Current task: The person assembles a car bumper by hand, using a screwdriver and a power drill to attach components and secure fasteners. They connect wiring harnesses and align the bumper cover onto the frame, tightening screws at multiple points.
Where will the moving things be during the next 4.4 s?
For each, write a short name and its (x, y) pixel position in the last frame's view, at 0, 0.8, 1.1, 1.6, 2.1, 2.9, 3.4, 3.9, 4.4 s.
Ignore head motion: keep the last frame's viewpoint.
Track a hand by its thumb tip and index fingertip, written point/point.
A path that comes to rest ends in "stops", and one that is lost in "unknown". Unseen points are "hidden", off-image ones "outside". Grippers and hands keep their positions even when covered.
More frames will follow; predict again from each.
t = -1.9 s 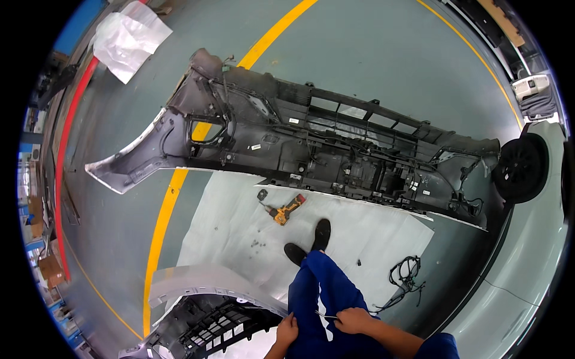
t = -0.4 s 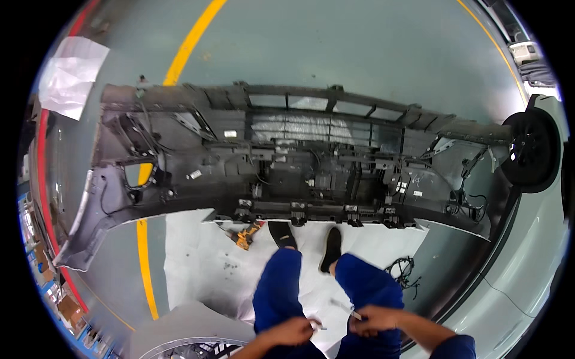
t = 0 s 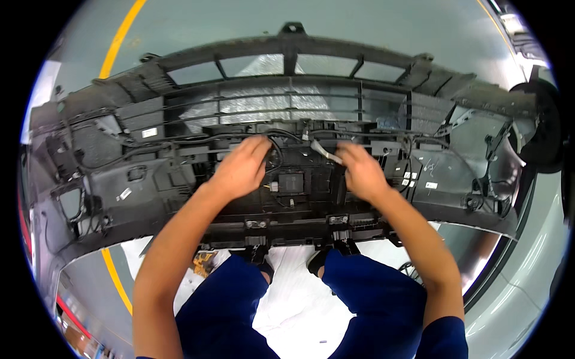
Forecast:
blue-handled metal pry tool: (336, 159) (346, 128) (342, 131) (317, 150) (317, 170) (301, 171) (342, 147) (374, 161) (359, 171)
left hand: (263, 167)/(268, 146) (269, 143)/(272, 126) (280, 159)/(287, 139) (289, 166)/(293, 152) (276, 177)/(283, 165) (274, 175)/(281, 166) (272, 157)/(273, 145) (256, 133)/(256, 125) (262, 223)/(256, 212)
right hand: (351, 170)/(342, 155) (358, 141)/(351, 129) (353, 143)/(346, 131) (303, 157)/(304, 152) (314, 176)/(315, 177) (313, 183)/(312, 175) (343, 162)/(349, 158) (376, 168)/(382, 169) (367, 175)/(368, 174)

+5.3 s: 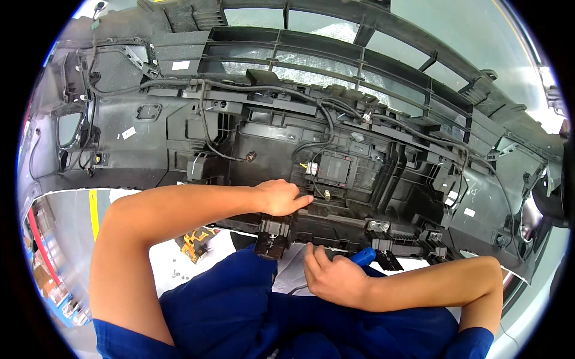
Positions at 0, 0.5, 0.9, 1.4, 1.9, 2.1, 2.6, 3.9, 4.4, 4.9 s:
blue-handled metal pry tool: (352, 260) (318, 236) (324, 229) (325, 233) (379, 172) (380, 174) (374, 174) (380, 192) (365, 203) (345, 207)
left hand: (310, 201)/(287, 203) (236, 277)/(249, 275) (246, 222)/(245, 209) (247, 231)/(241, 217) (297, 184)/(288, 150) (310, 182)/(294, 147) (316, 171)/(310, 170) stops
right hand: (320, 272)/(319, 259) (315, 249)/(300, 203) (320, 244)/(300, 198) (320, 244)/(304, 202) (372, 175)/(377, 179) (376, 180)/(379, 174) (387, 192)/(376, 167) (374, 189)/(372, 184) (358, 185)/(353, 191) (338, 182)/(338, 190)

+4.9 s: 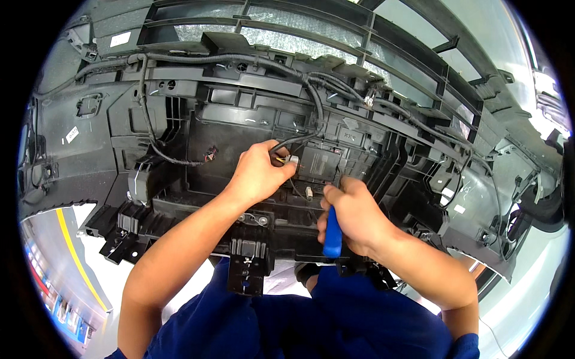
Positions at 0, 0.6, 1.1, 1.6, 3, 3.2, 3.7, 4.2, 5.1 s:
blue-handled metal pry tool: (333, 215) (343, 222) (353, 218) (356, 190) (348, 216) (345, 212) (350, 208) (363, 185) (356, 184)
left hand: (293, 165)/(285, 160) (291, 163)/(285, 159) (292, 164)/(285, 161) (296, 164)/(286, 160) (296, 162)/(285, 158) (297, 163)/(286, 158) (295, 161)/(283, 154) (294, 165)/(278, 162) (290, 204)/(311, 180)
right hand: (325, 185)/(324, 192) (331, 190)/(331, 197) (338, 194)/(341, 192) (350, 186)/(345, 162) (346, 219)/(337, 186) (344, 210)/(333, 182) (347, 211)/(342, 184) (349, 181)/(348, 173) (343, 184)/(341, 167)

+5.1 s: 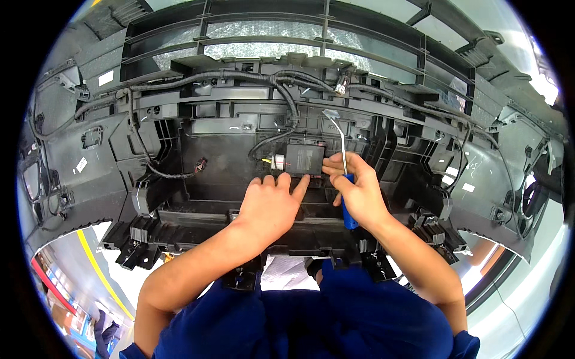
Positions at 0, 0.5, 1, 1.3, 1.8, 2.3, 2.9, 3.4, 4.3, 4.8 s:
blue-handled metal pry tool: (347, 174) (347, 178) (340, 172) (339, 173) (330, 172) (319, 181) (297, 190) (281, 192) (314, 170) (334, 177)
square black sensor module: (305, 160) (297, 162) (293, 159) (294, 160) (283, 175) (252, 172) (235, 215) (237, 210) (215, 238) (226, 225)
black harness cable with grey plug: (279, 162) (279, 162) hidden hidden hidden (234, 149) (257, 197) (266, 207) (256, 190) (266, 166)
left hand: (284, 202)/(303, 176) (284, 196)/(293, 176) (268, 177)/(268, 149) (259, 173)/(261, 156) (256, 192)/(260, 174) (259, 166)/(247, 145) (253, 228)/(243, 186) (252, 230)/(251, 195) (230, 253)/(219, 224) (253, 217)/(247, 211)
right hand: (333, 176)/(330, 160) (333, 177)/(328, 165) (324, 179)/(321, 161) (322, 177)/(318, 163) (303, 175)/(308, 163) (299, 183)/(300, 176) (280, 204)/(264, 181) (268, 217)/(272, 200) (298, 171)/(302, 163) (332, 186)/(332, 182)

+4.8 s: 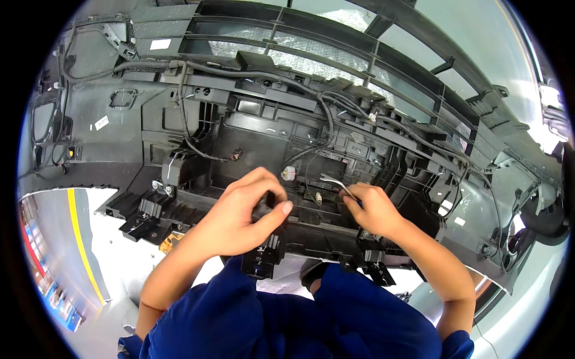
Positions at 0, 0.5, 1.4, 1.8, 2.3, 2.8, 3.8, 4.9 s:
blue-handled metal pry tool: (349, 192) (323, 192) (318, 191) (344, 189) (344, 207) (345, 208) (346, 206) (365, 217)
left hand: (286, 209)/(280, 202) (289, 212)/(306, 187) (298, 207)/(305, 192) (312, 216)/(306, 202) (311, 207)/(304, 206) (310, 210)/(303, 203) (307, 212)/(306, 209) (308, 211)/(308, 207)
right hand: (346, 199)/(345, 197) (325, 207)/(327, 196) (321, 207)/(325, 198) (339, 199)/(344, 195) (348, 208)/(334, 197) (352, 208)/(332, 202) (351, 206)/(338, 211) (354, 212)/(340, 210)

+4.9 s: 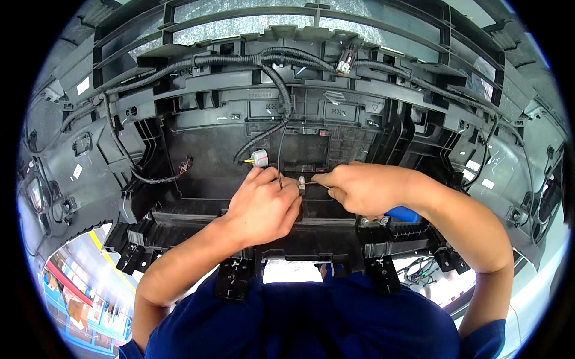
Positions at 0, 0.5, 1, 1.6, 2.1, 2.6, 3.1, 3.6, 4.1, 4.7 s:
blue-handled metal pry tool: (364, 201) (341, 193) (357, 207) (334, 179) (331, 177) (329, 175) (332, 174) (334, 174) (335, 175) (342, 178)
right hand: (346, 200)/(332, 194) (333, 190)/(315, 177) (338, 191)/(329, 193) (352, 186)/(349, 189) (338, 182)/(353, 192) (340, 176)/(363, 180) (341, 174)/(363, 179) (343, 175)/(366, 181) (343, 177)/(365, 181) (365, 181)/(365, 179)

